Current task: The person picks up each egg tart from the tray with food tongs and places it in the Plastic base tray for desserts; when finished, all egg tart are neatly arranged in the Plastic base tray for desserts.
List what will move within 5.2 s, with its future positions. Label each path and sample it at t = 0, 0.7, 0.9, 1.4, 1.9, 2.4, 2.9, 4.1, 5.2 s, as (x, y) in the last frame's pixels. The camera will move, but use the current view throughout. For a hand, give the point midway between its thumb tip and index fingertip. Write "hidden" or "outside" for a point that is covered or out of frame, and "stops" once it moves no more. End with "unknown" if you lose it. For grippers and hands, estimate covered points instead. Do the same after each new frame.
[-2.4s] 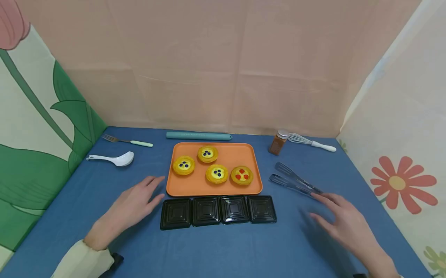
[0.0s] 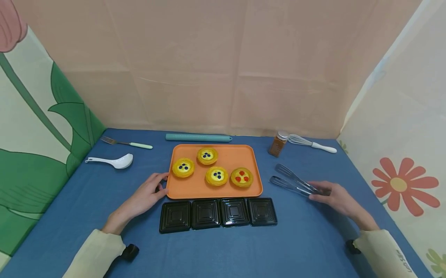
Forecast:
metal food tongs: (301, 185) (302, 183) (300, 183) (287, 187) (275, 187) (272, 186) (273, 187) (302, 220) (306, 222)
egg tart with red strawberries: (242, 178) (242, 178) (242, 178) (242, 178) (242, 178) (242, 178) (242, 177) (262, 203) (263, 208)
right hand: (305, 190) (307, 188) (307, 188) (293, 193) (282, 192) (279, 192) (280, 192) (309, 226) (310, 229)

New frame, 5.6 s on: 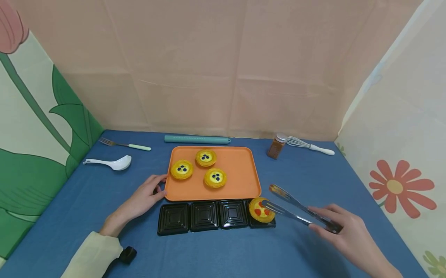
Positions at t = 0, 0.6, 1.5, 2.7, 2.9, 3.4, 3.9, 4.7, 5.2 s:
metal food tongs: (300, 211) (268, 192) (250, 185) (248, 186) (251, 186) (263, 201) (270, 214) (271, 215) (268, 205)
egg tart with blueberries: (215, 178) (215, 178) (215, 178) (216, 178) (218, 177) (226, 191) (230, 204) (232, 208) (233, 211)
right hand: (303, 217) (273, 198) (255, 190) (254, 190) (257, 191) (271, 206) (277, 218) (276, 219) (274, 209)

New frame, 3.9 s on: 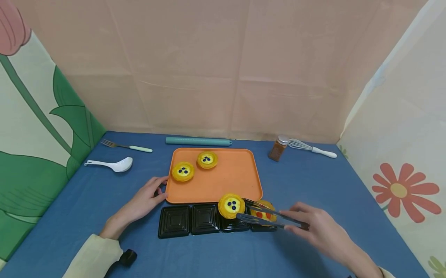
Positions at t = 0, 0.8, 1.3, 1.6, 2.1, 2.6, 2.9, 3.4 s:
metal food tongs: (272, 217) (273, 218) (270, 208) (258, 191) (246, 176) (241, 172) (238, 170) (235, 167)
right hand: (278, 222) (278, 223) (276, 212) (264, 197) (251, 182) (245, 176) (242, 172) (238, 169)

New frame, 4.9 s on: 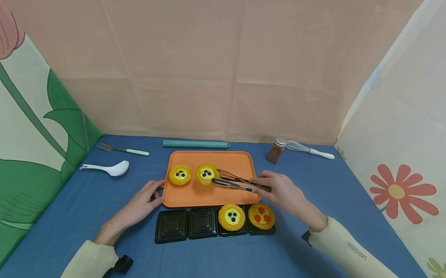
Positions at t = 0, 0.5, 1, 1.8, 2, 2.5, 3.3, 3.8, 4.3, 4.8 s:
metal food tongs: (241, 181) (243, 203) (240, 217) (241, 220) (242, 220) (239, 203) (224, 184) (220, 181) (213, 178) (210, 177)
egg tart with blueberries: (208, 174) (204, 197) (201, 212) (201, 218) stops
right hand: (248, 188) (251, 208) (248, 219) (248, 223) (250, 222) (246, 206) (229, 188) (224, 183) (218, 180) (215, 179)

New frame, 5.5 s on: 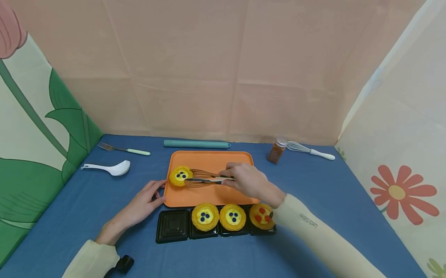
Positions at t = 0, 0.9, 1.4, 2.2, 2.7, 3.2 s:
metal food tongs: (211, 178) (210, 206) (208, 214) (209, 216) (225, 205) (266, 192)
egg tart with blueberries: (181, 176) (172, 206) (170, 217) (174, 222) stops
right hand: (217, 180) (221, 207) (218, 214) (217, 215) (233, 207) (271, 199)

